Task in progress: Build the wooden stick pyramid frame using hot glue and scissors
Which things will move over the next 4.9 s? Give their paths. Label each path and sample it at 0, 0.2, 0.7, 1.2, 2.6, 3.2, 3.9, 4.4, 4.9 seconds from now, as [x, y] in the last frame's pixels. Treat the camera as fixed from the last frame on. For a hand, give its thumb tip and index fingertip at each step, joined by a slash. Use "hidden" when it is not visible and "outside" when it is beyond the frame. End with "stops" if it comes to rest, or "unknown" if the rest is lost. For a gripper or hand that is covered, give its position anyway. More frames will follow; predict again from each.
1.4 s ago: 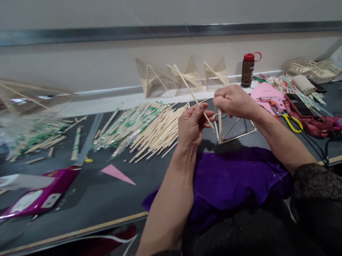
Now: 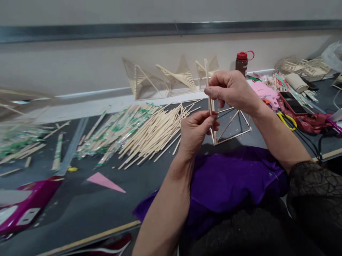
wooden stick: [209, 101] [219, 79] [225, 80] [244, 51] [215, 105] stops
left hand: [216, 114]/[217, 115] [215, 113]/[216, 115] [216, 119]/[216, 124] [202, 109]/[205, 115] [219, 138]/[221, 131] stops
right hand: [204, 89]/[211, 93] [214, 67]/[224, 76] [220, 60]/[230, 70] [264, 23]/[263, 36] [215, 102]/[215, 97] [216, 102]/[216, 100] [212, 101]/[217, 105] stops

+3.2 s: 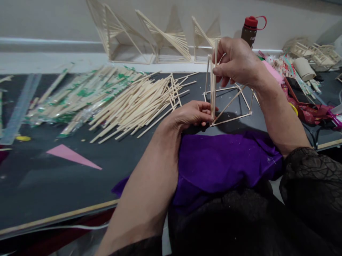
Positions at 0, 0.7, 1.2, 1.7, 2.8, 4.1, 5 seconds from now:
wooden stick: [214, 80] [212, 81] [213, 79] [212, 78] [213, 82] [212, 93] [212, 96]
left hand: [216, 121]/[219, 113] [216, 121]/[220, 112] [217, 121]/[220, 113] [216, 121]/[220, 113] [217, 122]/[219, 114] [219, 121]/[219, 115] [218, 112]/[217, 111]
right hand: [217, 74]/[218, 69] [212, 72]/[218, 77] [215, 71]/[219, 76] [214, 71]/[215, 78] [217, 71]/[217, 77] [220, 77]/[218, 86] [221, 81]/[220, 92]

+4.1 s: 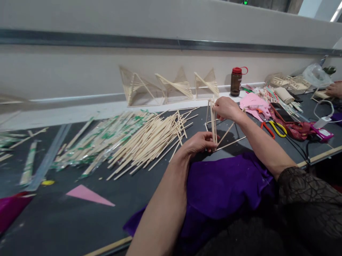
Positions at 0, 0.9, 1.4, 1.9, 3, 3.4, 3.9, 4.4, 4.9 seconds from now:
left hand: [220, 146]/[220, 141] [219, 139]/[218, 137] [220, 136]/[216, 137] [220, 135]/[216, 137] [219, 138]/[217, 138] stops
right hand: [217, 111]/[217, 118] [219, 114]/[219, 122] [217, 117]/[217, 124] [215, 117]/[216, 125] [217, 116]/[217, 124] [217, 117]/[217, 124] [216, 117]/[216, 124] [217, 117]/[217, 124] [213, 107]/[211, 108]

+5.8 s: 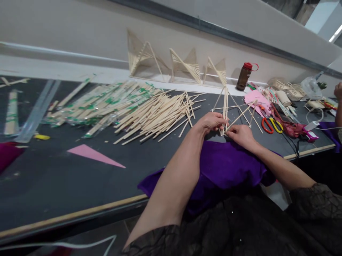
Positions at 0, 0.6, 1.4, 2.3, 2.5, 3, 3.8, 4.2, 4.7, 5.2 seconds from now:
wooden stick: [224, 112] [224, 112] [224, 111] [203, 144] [208, 150] [219, 148] [224, 136] stops
scissors with red and yellow handles: [269, 122] [269, 122] [269, 122] [269, 122] [269, 122] [269, 122] [269, 122] [265, 123] [276, 118] [282, 113]
left hand: [229, 123]/[228, 122] [227, 124]/[228, 122] [229, 124]/[227, 122] [238, 126]/[230, 130] [237, 129]/[231, 128] [237, 130]/[234, 129] [238, 121]/[231, 117] stops
right hand: [227, 133]/[226, 134] [225, 133]/[224, 136] [226, 133]/[224, 136] [237, 125]/[236, 130] [237, 125]/[235, 129] [238, 125]/[234, 125] [270, 125]/[269, 127] [264, 128]/[263, 126] [272, 121]/[272, 123] [281, 114]/[281, 119]

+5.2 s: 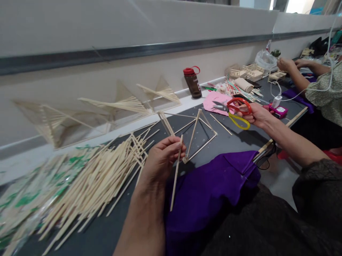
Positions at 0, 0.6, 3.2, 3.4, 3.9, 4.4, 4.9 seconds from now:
wooden stick: [177, 173] [168, 172] [135, 163] [123, 168] [106, 175] [108, 177] [117, 174]
scissors with red and yellow handles: [233, 111] [233, 127] hidden [54, 117] [127, 145] [128, 145] [134, 146]
left hand: [185, 145]/[181, 143] [170, 143]/[167, 142] [124, 138]/[112, 143] [107, 145]/[102, 151] [73, 154]/[63, 163] [86, 158]/[78, 166] [95, 156]/[84, 163]
right hand: [237, 109]/[240, 113] [247, 141]/[235, 132] unknown

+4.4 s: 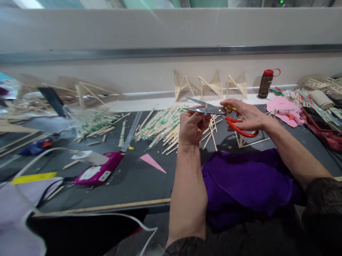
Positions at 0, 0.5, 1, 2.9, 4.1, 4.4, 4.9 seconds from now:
wooden stick: [210, 128] [211, 129] [212, 126] [214, 126] [216, 126] stops
left hand: [209, 112]/[203, 114] [208, 112]/[203, 114] [212, 110]/[205, 112] [212, 107]/[212, 118] [215, 107]/[211, 121] [218, 106]/[211, 115] [220, 106]/[214, 122]
right hand: [227, 130]/[219, 106] [229, 122]/[217, 110] [229, 119]/[219, 109] [230, 118]/[221, 106] [228, 120]/[222, 113] [227, 119]/[223, 112] [226, 126]/[221, 107]

